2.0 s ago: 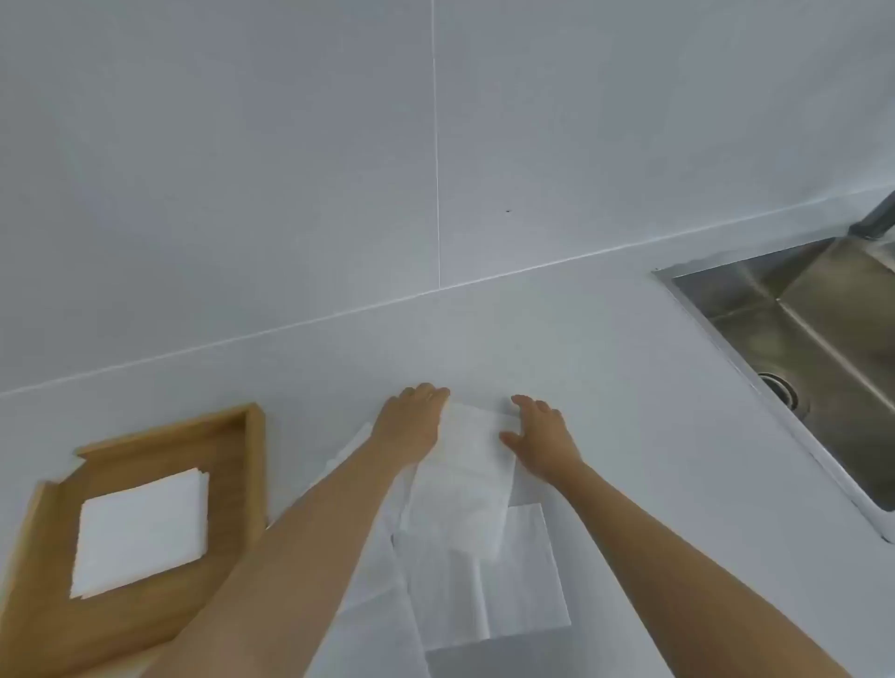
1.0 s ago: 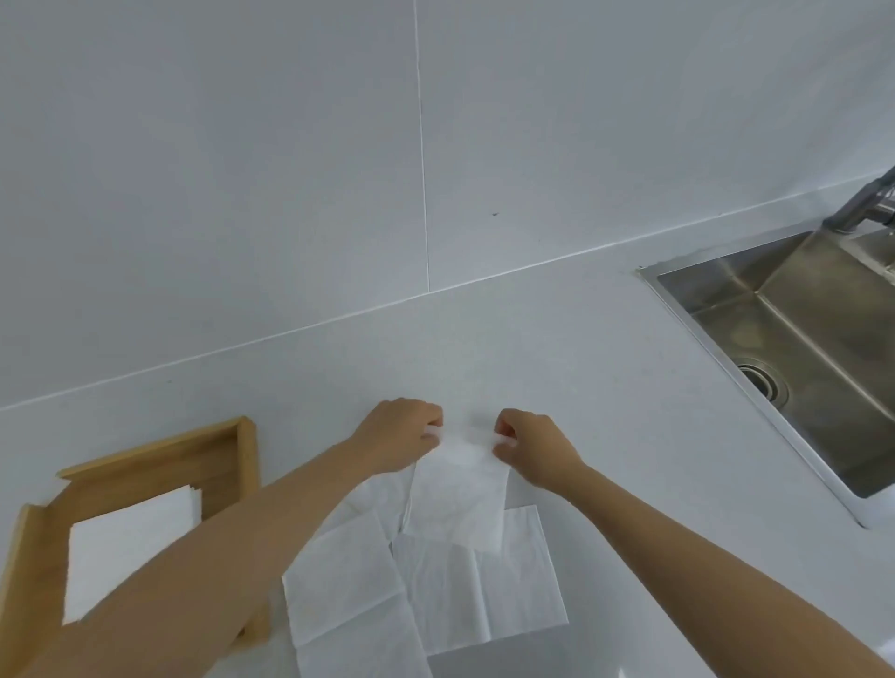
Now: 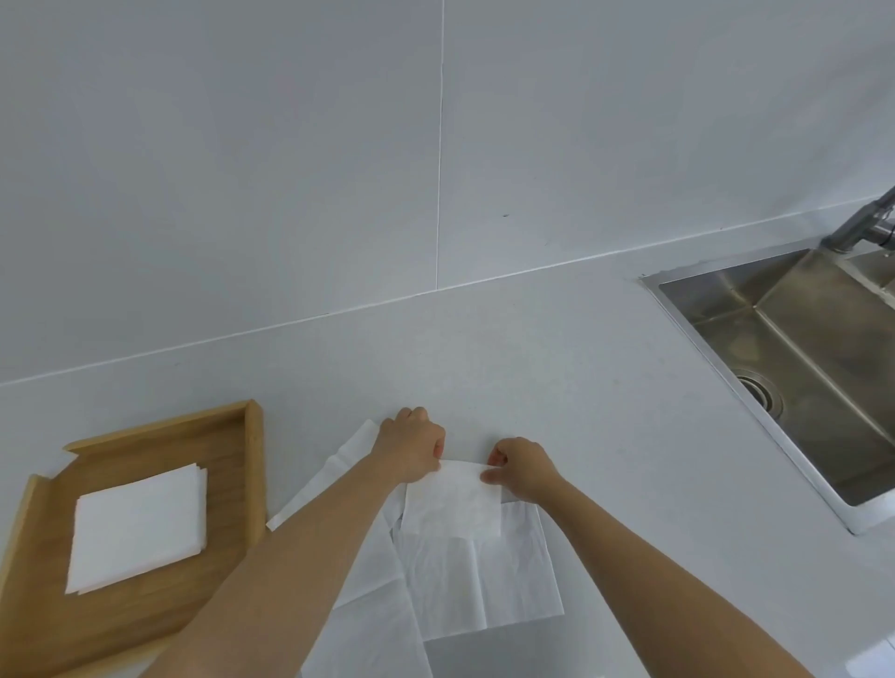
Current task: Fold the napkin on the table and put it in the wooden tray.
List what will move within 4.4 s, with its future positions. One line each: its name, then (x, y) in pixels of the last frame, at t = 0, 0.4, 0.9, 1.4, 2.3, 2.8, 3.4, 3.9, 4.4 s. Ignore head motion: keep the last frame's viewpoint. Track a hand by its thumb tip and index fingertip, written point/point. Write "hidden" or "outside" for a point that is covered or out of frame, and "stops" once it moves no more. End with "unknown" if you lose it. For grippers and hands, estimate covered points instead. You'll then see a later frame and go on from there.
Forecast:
white paper napkin: (453, 500) (450, 481) (251, 471) (81, 548) (109, 531) stops
white paper napkin: (329, 478) (329, 478) (329, 478) (329, 478) (329, 478) (329, 478) (367, 484) (351, 444) (347, 450)
left hand: (438, 454)/(435, 448) (425, 445)/(418, 445) (237, 442)/(226, 453) (61, 504)/(60, 517) (122, 466)/(100, 447) (351, 434)/(369, 404) (362, 434)/(365, 426) (342, 377)/(344, 379) (308, 395)/(318, 397)
right hand: (483, 471)/(490, 465) (475, 455)/(485, 454) (293, 408)/(297, 411) (170, 488)/(162, 485) (197, 450)/(214, 414) (400, 451)/(421, 416) (406, 474)/(410, 471) (414, 401)/(408, 403) (390, 401)/(387, 407)

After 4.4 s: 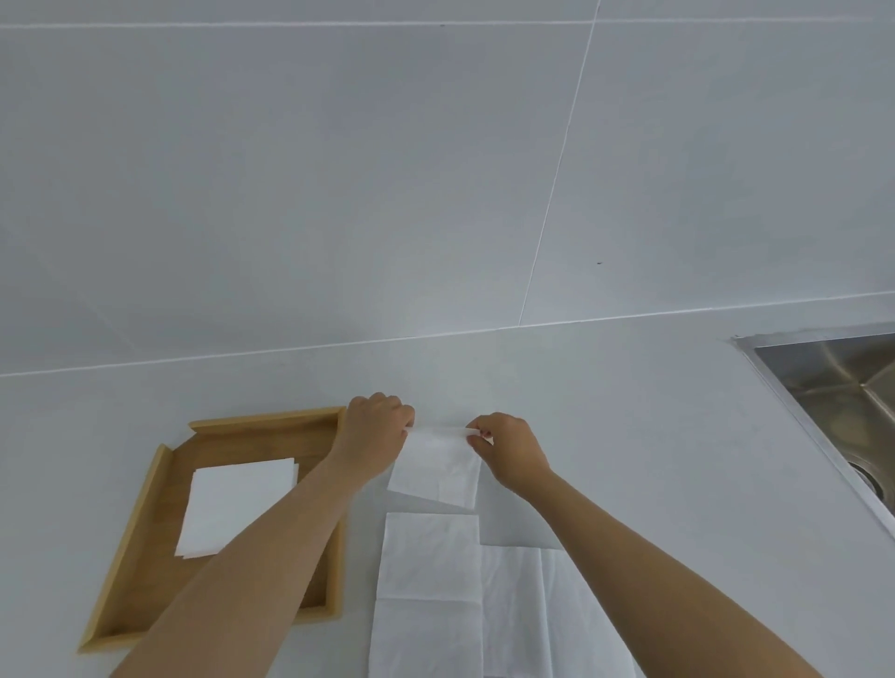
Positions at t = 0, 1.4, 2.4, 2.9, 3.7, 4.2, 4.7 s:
white paper napkin: (438, 467) (386, 434) (199, 514) (218, 518) stops
white paper napkin: (428, 598) (428, 598) (428, 598) (428, 598) (432, 603) (426, 594) (425, 624)
left hand: (401, 409)/(406, 413) (358, 400)/(361, 403) (185, 474)/(188, 454) (223, 457)/(221, 429) (392, 531)/(397, 501) (390, 516)/(401, 517) (379, 580)/(388, 582)
right hand: (475, 427)/(469, 432) (435, 410)/(435, 412) (281, 465)/(274, 464) (313, 448)/(310, 429) (459, 540)/(468, 502) (476, 523)/(469, 518) (461, 570)/(458, 575)

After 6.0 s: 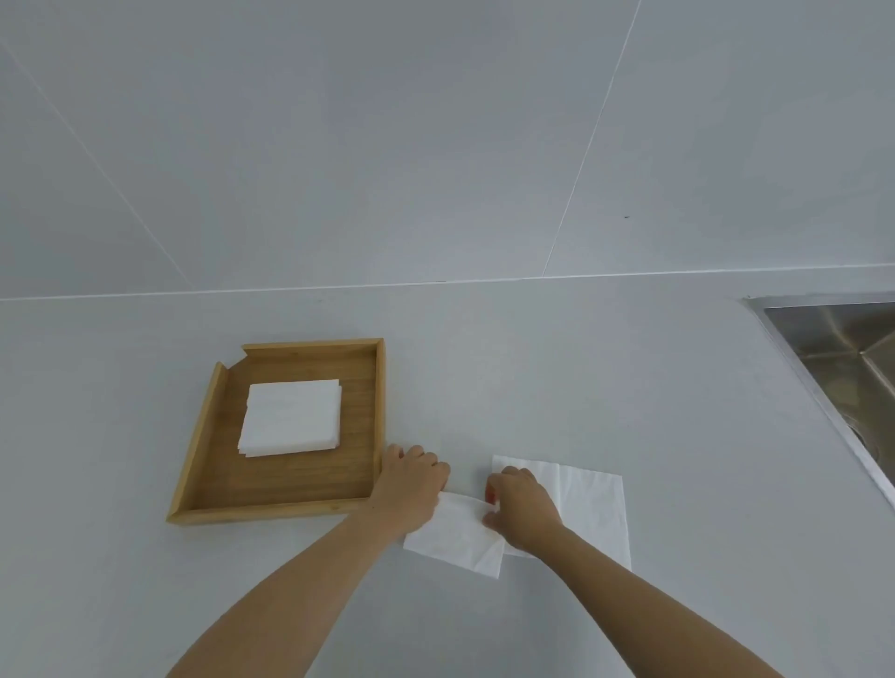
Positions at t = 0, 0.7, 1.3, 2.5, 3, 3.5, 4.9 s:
white paper napkin: (459, 534) (317, 423) (293, 411) stops
white paper napkin: (576, 509) (576, 509) (576, 509) (571, 536) (579, 511) (550, 486) (536, 515)
left hand: (432, 478)/(436, 474) (292, 395)/(279, 378) (256, 393)/(245, 369) (517, 517)/(486, 482) (497, 496)/(492, 491) (471, 436)/(471, 450) (478, 479)/(485, 475)
right hand: (491, 506)/(488, 504) (358, 410)/(356, 388) (329, 397)/(327, 370) (522, 503)/(527, 464) (547, 453)/(567, 455) (559, 447)/(573, 451) (550, 489)/(557, 474)

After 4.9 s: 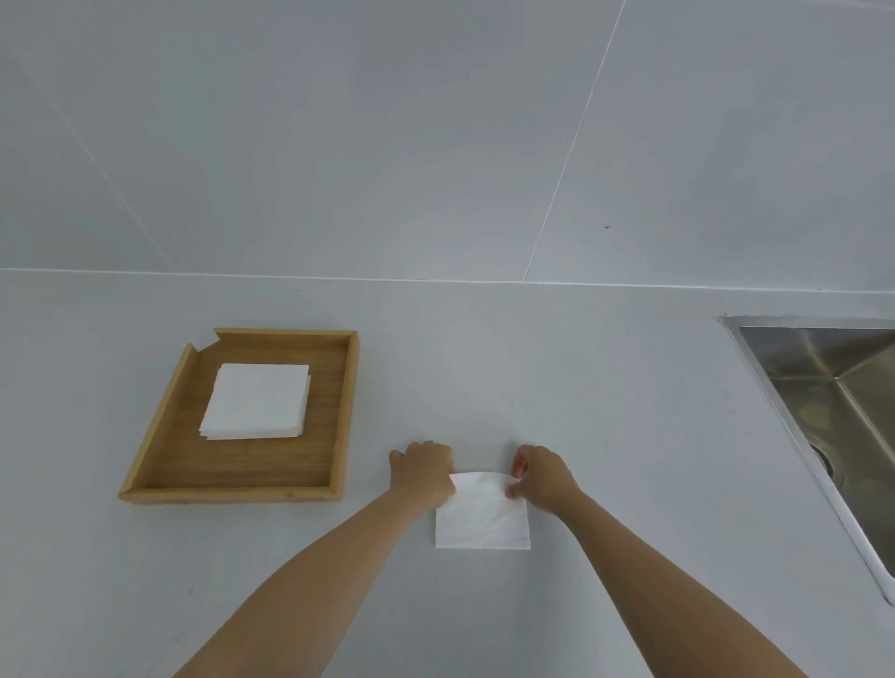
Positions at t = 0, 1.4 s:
white paper napkin: (482, 512) (245, 398)
left hand: (439, 476)/(446, 472) (216, 378)/(216, 358)
right hand: (508, 490)/(515, 475) (298, 385)/(286, 363)

